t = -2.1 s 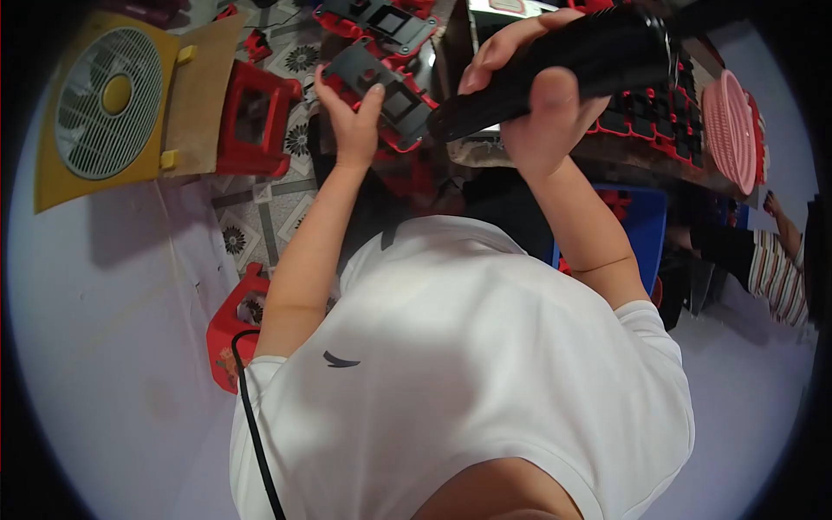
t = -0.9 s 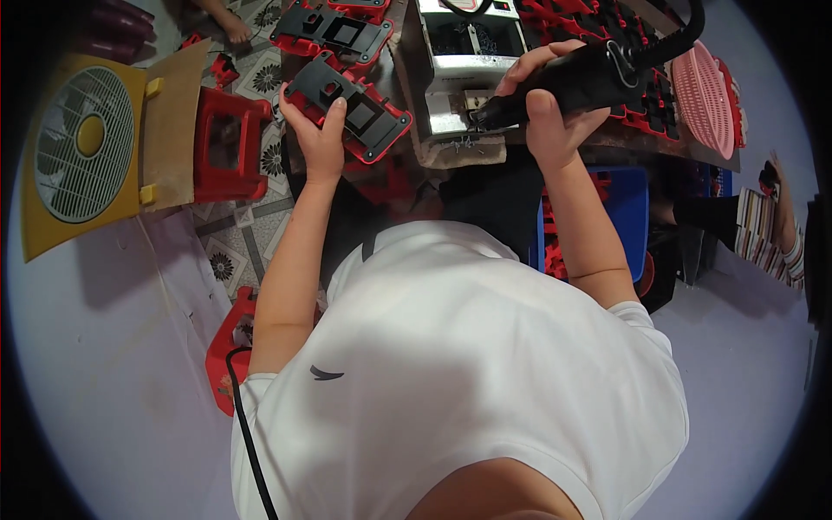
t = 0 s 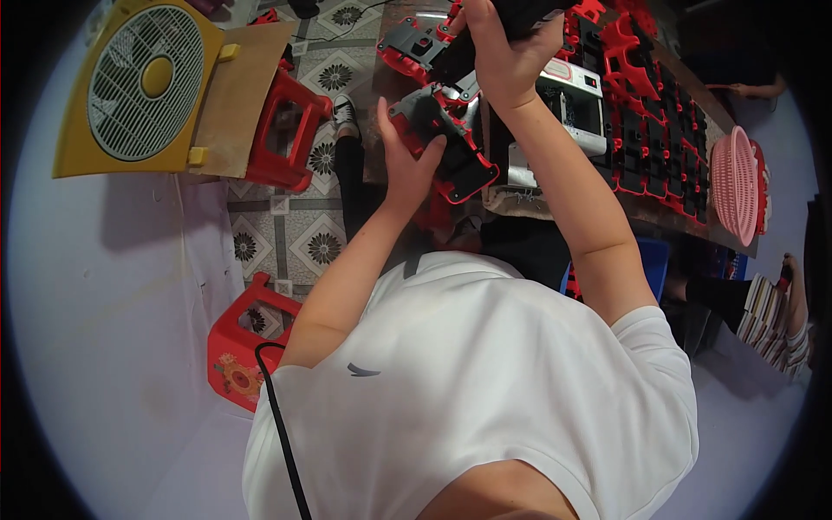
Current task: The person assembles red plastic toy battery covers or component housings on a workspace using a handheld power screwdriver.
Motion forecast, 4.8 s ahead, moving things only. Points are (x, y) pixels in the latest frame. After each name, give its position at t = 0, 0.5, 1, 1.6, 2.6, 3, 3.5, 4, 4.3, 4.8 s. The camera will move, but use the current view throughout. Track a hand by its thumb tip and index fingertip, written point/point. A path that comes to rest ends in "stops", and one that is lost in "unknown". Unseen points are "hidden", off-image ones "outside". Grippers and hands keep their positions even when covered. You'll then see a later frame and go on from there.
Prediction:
black electric screwdriver: (487, 32) (476, 25) (633, 142) (602, 129) (398, 13) (613, 91) (633, 156) (641, 159) (585, 159) (652, 202)
red and black plastic housing: (445, 146) (447, 149) (443, 143) (438, 141) (444, 150) (430, 160) (443, 155) (314, 28) (690, 161) hidden
left hand: (442, 138)/(391, 100) (441, 141)/(413, 103) (438, 137)/(408, 100) (437, 133)/(392, 101) (448, 135)/(413, 107) (426, 146)/(434, 99) (453, 140)/(461, 99) (228, 25)/(268, 9) (734, 172)/(729, 178) (647, 193)/(659, 201)
right hand: outside/(495, 2) outside (586, 152)/(608, 102) (647, 84)/(627, 67) (339, 21)/outside (649, 62)/(636, 40) (637, 133)/(639, 122) (625, 159)/(624, 135) (570, 168)/(574, 145) (629, 205)/(637, 183)

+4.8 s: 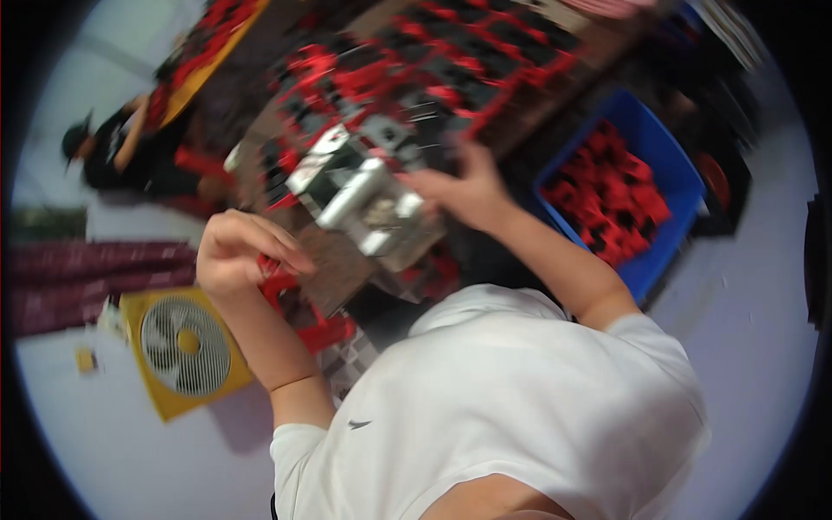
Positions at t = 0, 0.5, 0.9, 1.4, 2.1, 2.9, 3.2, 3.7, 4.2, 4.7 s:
black electric screwdriver: (435, 146) (427, 150) (409, 189) (429, 177) (437, 127) (406, 120) (407, 115) (345, 124) (342, 174) (348, 188)
red and black plastic housing: hidden (275, 183) (383, 34) (353, 72) (365, 68) (365, 68) (365, 68) (365, 68) hidden hidden
red and black plastic housing: (278, 83) (278, 83) (278, 83) (278, 83) (278, 83) (288, 80) (189, 157) (340, 267) (317, 258) (319, 256)
left hand: (254, 279)/(279, 254) (285, 192)/(254, 179) (406, 129)/(319, 42) (362, 86)/(353, 57) (297, 231)/(279, 221) (297, 79)/(292, 81) (199, 162)/(195, 166) (345, 269)/(323, 274) (316, 255)/(313, 259) (309, 249)/(297, 250)
right hand: (409, 185)/(408, 156) (404, 151)/(406, 131) (390, 211)/(390, 190) (421, 209)/(415, 181) (428, 111)/(415, 107) (393, 122)/(399, 112) (404, 108)/(393, 104) (346, 129)/(323, 97) (326, 215)/(320, 175) (329, 214)/(322, 175)

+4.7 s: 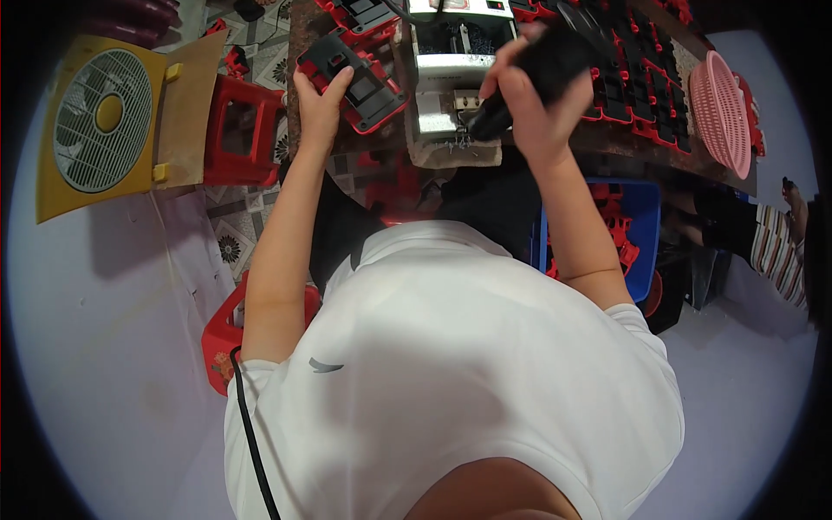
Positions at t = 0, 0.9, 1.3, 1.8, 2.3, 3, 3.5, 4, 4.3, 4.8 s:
black electric screwdriver: (539, 71) (536, 53) (484, 35) (436, 25) (552, 56) (520, 45) (466, 35) (377, 42) (347, 31) outside
red and black plastic housing: (352, 83) (345, 73) (350, 82) (348, 89) (352, 89) (350, 81) (343, 83) (337, 82) (334, 74) (349, 78)
left hand: (346, 68)/(325, 60) (409, 110)/(407, 83) (364, 79)/(307, 44) (358, 82)/(299, 60) (353, 80)/(311, 58) (348, 75)/(308, 53) stops
right hand: (495, 68)/(518, 31) (575, 55)/outside (437, 25)/outside (369, 42)/outside (528, 50)/(529, 4) (474, 31)/(506, 5) outside (339, 61)/outside (285, 104)/(301, 19) outside

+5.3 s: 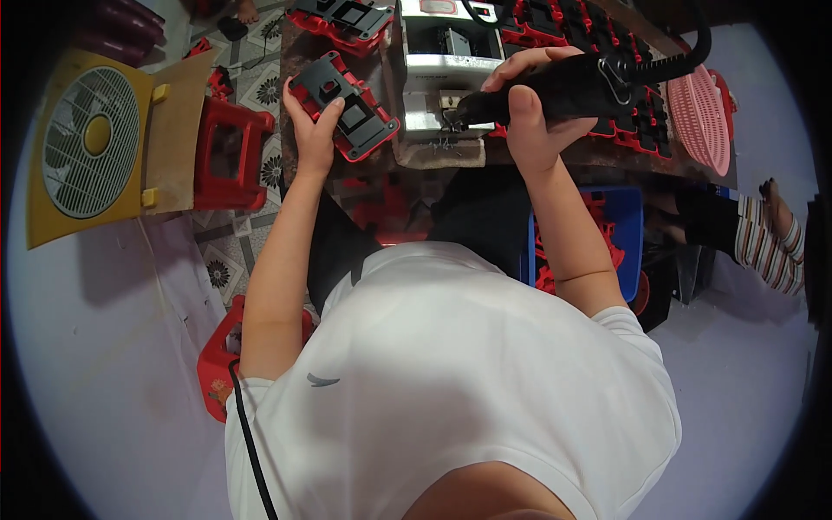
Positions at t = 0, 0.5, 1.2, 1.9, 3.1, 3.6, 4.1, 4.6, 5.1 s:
black electric screwdriver: (553, 91) (473, 64) (335, 64) (509, 76) outside outside (504, 67) (276, 35) (248, 38)
red and black plastic housing: (342, 105) (338, 109) (320, 100) (339, 112) (336, 114) (338, 112) (340, 113) (339, 117) (335, 119)
left hand: (339, 100)/(297, 76) (338, 99)/(295, 76) (348, 102)/(298, 77) (343, 102)/(301, 75) (351, 110)/(316, 84) (347, 109)/(319, 89) (344, 107)/(319, 89) (349, 107)/(319, 85) (353, 110)/(315, 85)
right hand: (497, 77)/(533, 54) (463, 10)/outside (277, 109)/(297, 41) (468, 69)/(489, 37) outside outside (457, 60)/(476, 30) outside (207, 21)/outside

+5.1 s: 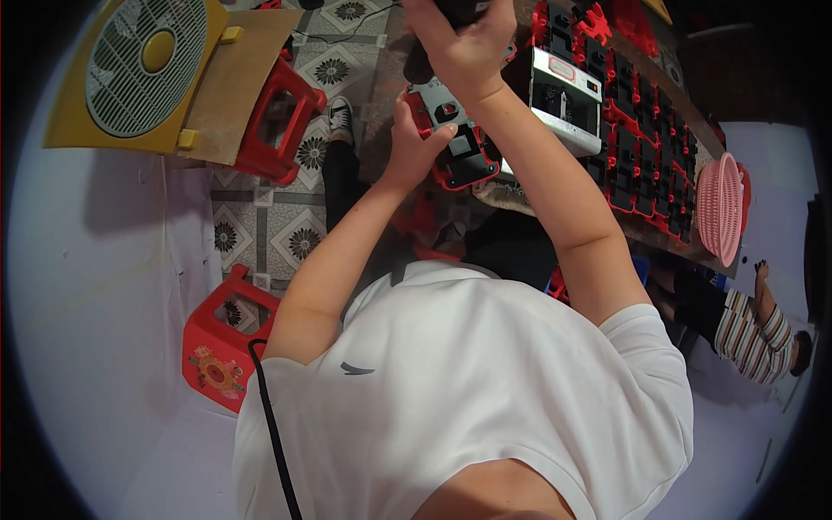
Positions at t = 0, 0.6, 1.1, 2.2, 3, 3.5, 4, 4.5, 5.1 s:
black electric screwdriver: (442, 26) (605, 106) (621, 172) (591, 207) (646, 239) (661, 235) (638, 255) (612, 229) (636, 238)
red and black plastic housing: (457, 33) (457, 33) (458, 32) (479, 29) (479, 29) (479, 29) outside (447, 86) (420, 105)
red and black plastic housing: (450, 133) (442, 124) (470, 32) stops
left hand: (453, 126)/(419, 86) (429, 102)/(392, 71) (448, 26)/(415, 11) (315, 283)/(298, 265) (356, 299)/(332, 276) (392, 40)/(349, 27) outside (430, 79)/(454, 82) (419, 97)/(411, 83)
right hand: outside (646, 79)/(625, 63) (616, 166)/(617, 148) (584, 210)/(578, 187) (669, 252)/(633, 197) (663, 247)/(648, 201) (648, 250)/(637, 218) (633, 205)/(622, 192) (665, 224)/(649, 203)

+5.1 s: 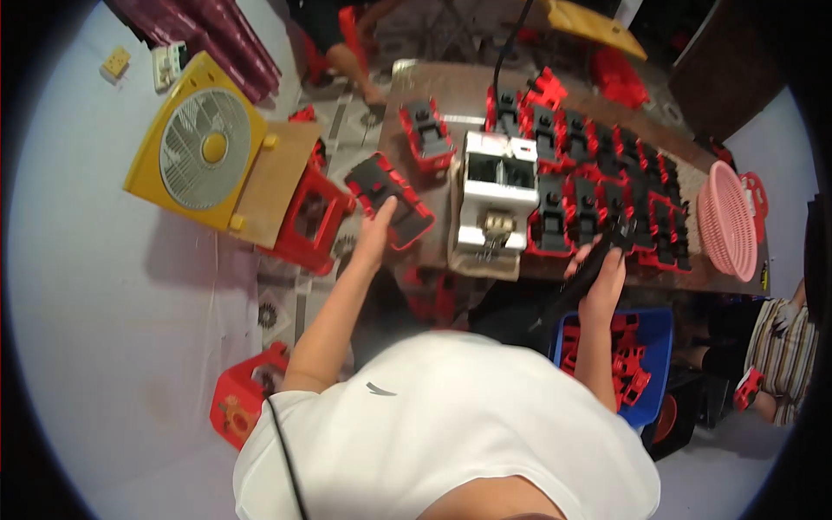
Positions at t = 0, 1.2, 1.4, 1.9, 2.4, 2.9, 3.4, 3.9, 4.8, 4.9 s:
black electric screwdriver: (588, 270) (558, 212) (543, 213) (515, 193) (484, 190) (499, 188) (516, 190) (453, 206) (523, 210) (523, 210)
red and black plastic housing: (389, 200) (413, 212) (412, 213) (417, 216) (414, 217) (415, 217) (414, 219) (410, 213) (416, 218) (417, 218)
left hand: (390, 195)/(389, 185) (420, 215)/(394, 194) (419, 214)/(395, 198) (409, 208)/(398, 200) (411, 211)/(395, 199) (410, 209)/(390, 196) (408, 211)/(395, 202) stops
right hand: (610, 246)/(597, 235) (530, 200)/(553, 184) (509, 204)/(537, 185) (487, 182)/(503, 159) (444, 192)/(468, 165) (463, 184)/(479, 162) (488, 182)/(508, 171) (414, 221)/(434, 180) (487, 211)/(510, 184) (491, 211)/(511, 188)

